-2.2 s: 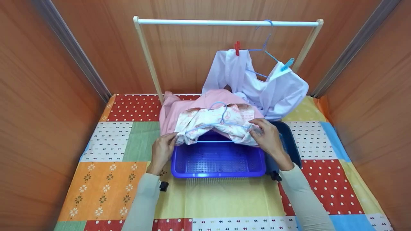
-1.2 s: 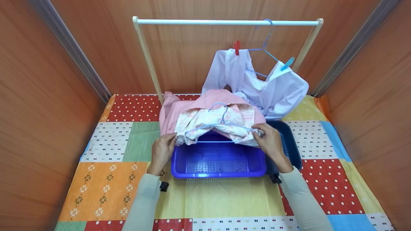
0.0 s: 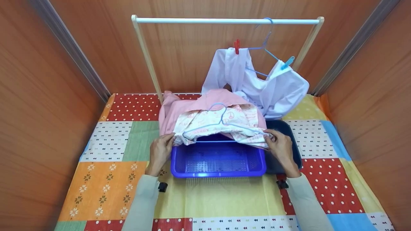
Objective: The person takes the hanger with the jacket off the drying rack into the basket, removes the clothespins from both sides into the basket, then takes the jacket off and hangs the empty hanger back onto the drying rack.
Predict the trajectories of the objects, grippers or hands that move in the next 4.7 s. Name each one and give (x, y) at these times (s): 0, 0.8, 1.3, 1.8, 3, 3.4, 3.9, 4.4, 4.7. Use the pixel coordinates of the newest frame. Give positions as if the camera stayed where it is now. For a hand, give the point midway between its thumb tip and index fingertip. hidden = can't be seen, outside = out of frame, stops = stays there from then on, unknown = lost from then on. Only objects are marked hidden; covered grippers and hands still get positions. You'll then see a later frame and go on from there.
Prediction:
right hand: (262, 133) (265, 134) (267, 131) (268, 130) (267, 129) (265, 126) (262, 127) (268, 126) (273, 125)

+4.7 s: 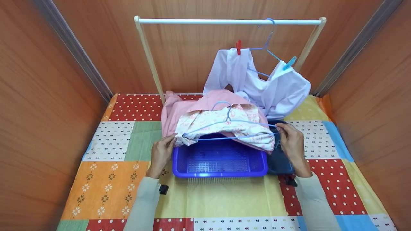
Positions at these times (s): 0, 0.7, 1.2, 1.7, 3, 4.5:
blue wire hanger: (229, 126) (241, 124) (241, 116) (237, 105) (231, 84) (220, 57)
right hand: (275, 126) (288, 124) (290, 120) (285, 112) (279, 95) (265, 71)

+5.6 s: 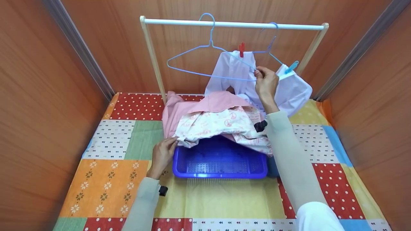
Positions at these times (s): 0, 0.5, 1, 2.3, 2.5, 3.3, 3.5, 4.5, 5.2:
blue wire hanger: (211, 59) (209, 61) (201, 61) stops
left hand: (175, 139) (175, 140) (175, 139) (175, 140) (175, 140) (174, 139) (175, 138) (202, 134) (222, 142)
right hand: (254, 69) (249, 73) (249, 79) (271, 121) (272, 127) (268, 141) (267, 139) (239, 131) (231, 139)

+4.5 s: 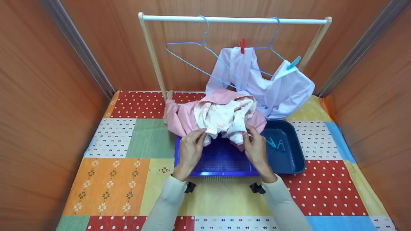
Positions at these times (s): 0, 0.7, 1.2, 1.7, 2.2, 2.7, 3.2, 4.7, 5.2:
pink jacket with floral lining: (217, 116) (217, 118) (217, 123) (218, 124) (218, 124) (219, 124) (219, 124) (219, 128) (217, 134)
left hand: (203, 132) (223, 140) (219, 155) (200, 137) (171, 123) (172, 124) (173, 124) (216, 137) (217, 160)
right hand: (241, 129) (232, 137) (232, 151) (246, 132) (258, 117) (255, 118) (254, 116) (228, 131) (224, 151)

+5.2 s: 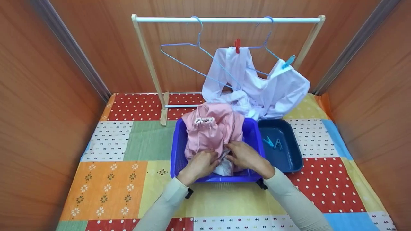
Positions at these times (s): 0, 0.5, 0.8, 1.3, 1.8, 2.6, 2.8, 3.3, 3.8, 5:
pink jacket with floral lining: (215, 135) (215, 136) (216, 137) (216, 137) (216, 137) (216, 134) (216, 133) (216, 129) (217, 124) (218, 119)
left hand: (215, 161) (207, 149) (196, 134) (191, 120) (193, 122) (189, 118) (189, 116) (187, 111) (187, 107) (191, 105)
right hand: (222, 152) (228, 147) (234, 133) (232, 116) (229, 116) (232, 119) (232, 117) (233, 113) (236, 109) (237, 101)

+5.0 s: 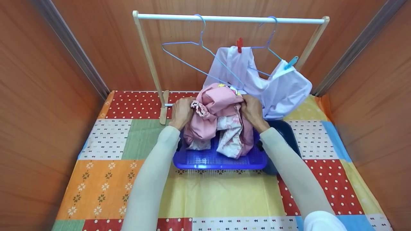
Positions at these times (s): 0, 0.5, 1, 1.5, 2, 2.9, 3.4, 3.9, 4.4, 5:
pink jacket with floral lining: (218, 119) (218, 117) (220, 116) (221, 115) (220, 124) (217, 133) (218, 135) stops
left hand: (191, 104) (191, 102) (191, 102) (192, 102) (195, 117) (204, 151) (202, 155) (199, 123) (204, 113) (202, 115)
right hand: (238, 101) (240, 99) (241, 97) (243, 98) (242, 109) (229, 145) (231, 150) (231, 127) (222, 112) (219, 116)

